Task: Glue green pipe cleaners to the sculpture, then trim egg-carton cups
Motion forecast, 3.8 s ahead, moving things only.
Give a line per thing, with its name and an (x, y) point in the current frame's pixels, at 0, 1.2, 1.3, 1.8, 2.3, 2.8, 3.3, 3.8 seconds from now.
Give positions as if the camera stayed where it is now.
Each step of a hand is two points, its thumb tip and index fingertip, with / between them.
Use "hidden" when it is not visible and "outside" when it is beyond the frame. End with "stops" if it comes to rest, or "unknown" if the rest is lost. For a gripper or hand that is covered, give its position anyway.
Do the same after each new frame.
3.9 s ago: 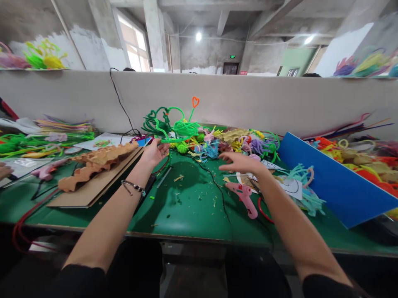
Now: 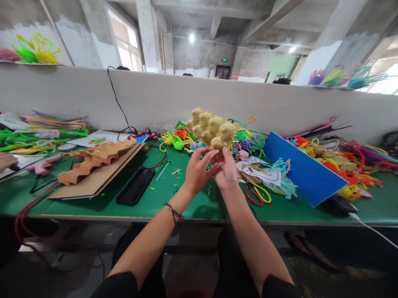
yellow egg carton section: (211, 130) (208, 154) (209, 151) (202, 160) (195, 162) (187, 164) (194, 169) (198, 171)
left hand: (221, 163)/(218, 154) (155, 134)/(156, 143) (154, 145)/(156, 154) (195, 225)/(195, 230) (214, 260)/(196, 274) (195, 202)/(192, 184) (192, 187)/(189, 189) (198, 184)/(194, 186)
right hand: (223, 146)/(222, 148) (218, 164)/(219, 159) (220, 163)/(223, 161) (229, 165)/(231, 171) (217, 166)/(221, 173) (210, 163)/(213, 169) (199, 178)/(202, 176) (196, 190)/(200, 195)

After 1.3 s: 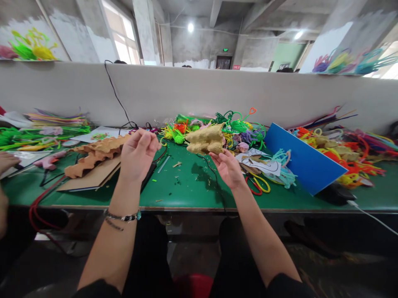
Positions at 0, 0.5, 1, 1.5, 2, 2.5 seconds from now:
yellow egg carton section: (206, 140) (201, 150) (194, 153) (187, 155) (192, 161) (194, 161)
left hand: (152, 134)/(155, 143) (196, 213)/(196, 217) (208, 233)/(192, 246) (194, 189)/(191, 173) (191, 175)/(189, 178) (197, 173)/(194, 175)
right hand: (218, 153)/(222, 151) (227, 154)/(230, 161) (216, 157)/(220, 163) (209, 154)/(213, 160) (199, 169)/(202, 167) (196, 179)/(199, 184)

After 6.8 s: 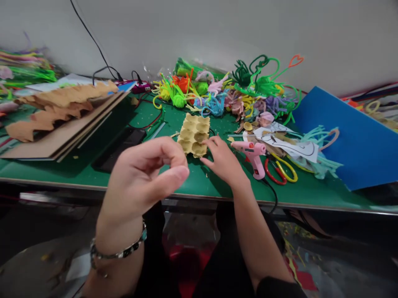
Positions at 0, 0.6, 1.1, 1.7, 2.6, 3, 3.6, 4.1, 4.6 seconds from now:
yellow egg carton section: (194, 135) (183, 125) (175, 142) (177, 143) (171, 143) (158, 133) (190, 140) (205, 148) (211, 159)
right hand: (204, 156)/(201, 145) (208, 154)/(209, 155) (215, 147)/(208, 140) (204, 146)/(211, 155) (236, 138)/(232, 143) (218, 214)/(204, 209) (219, 132)/(220, 134) (229, 139)/(231, 140) (235, 146)/(239, 150)

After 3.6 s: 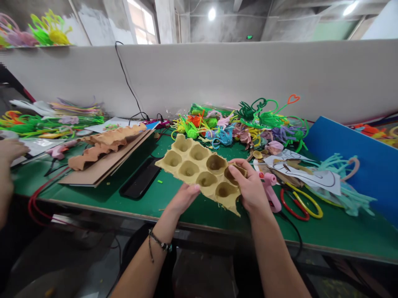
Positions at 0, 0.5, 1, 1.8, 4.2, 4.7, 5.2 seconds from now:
yellow egg carton section: (202, 171) (216, 179) (220, 190) (200, 188) (205, 175) (207, 186) (188, 191)
left hand: (203, 185)/(206, 170) (178, 163)/(176, 154) (238, 175)/(235, 170) (211, 165)/(208, 171) (219, 189)/(221, 184) (216, 174)/(214, 168) (202, 168)/(198, 176)
right hand: (227, 166)/(228, 166) (236, 171)/(238, 171) (241, 179)/(244, 182) (217, 180)/(215, 177) (229, 167)/(226, 171) (220, 171)/(222, 176) (203, 185)/(207, 190)

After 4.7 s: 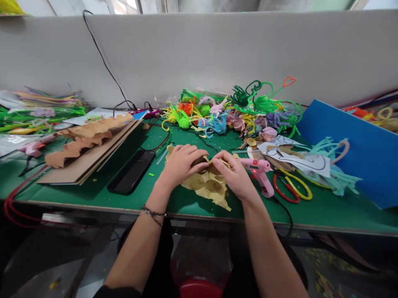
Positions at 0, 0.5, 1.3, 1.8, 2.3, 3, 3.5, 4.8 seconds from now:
yellow egg carton section: (200, 176) (180, 183) (181, 179) (181, 180) (184, 180) (182, 181) (178, 178) (185, 180)
left hand: (210, 164)/(207, 157) (195, 158)/(192, 167) (193, 155)/(187, 167) (193, 155)/(186, 166) (195, 154)/(190, 166) (198, 157)/(194, 165) (194, 154)/(190, 164) (191, 159)/(190, 169)
right hand: (213, 161)/(216, 166) (196, 176)/(201, 181) (199, 177)/(194, 180) (200, 181)/(194, 183) (199, 178)/(199, 175) (196, 183)/(201, 191) (198, 181)/(197, 180) (203, 189)/(194, 188)

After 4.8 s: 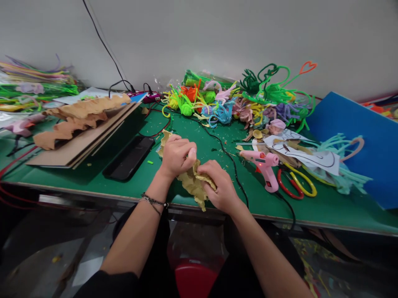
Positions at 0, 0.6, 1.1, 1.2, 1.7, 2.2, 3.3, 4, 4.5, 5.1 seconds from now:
left hand: (194, 148)/(192, 158) (204, 149)/(199, 159) (202, 149)/(197, 159) (201, 148)/(197, 159) (201, 145)/(197, 157) (202, 145)/(199, 155) (199, 144)/(197, 156) (197, 137)/(190, 151) (199, 137)/(195, 149) (203, 139)/(199, 152)
right hand: (206, 180)/(196, 180) (204, 178)/(205, 184) (206, 178)/(202, 183) (206, 179)/(202, 182) (201, 183)/(202, 177) (206, 178)/(201, 179) (207, 179)/(202, 178) (213, 179)/(212, 164) (201, 178)/(201, 171) (203, 177)/(205, 173)

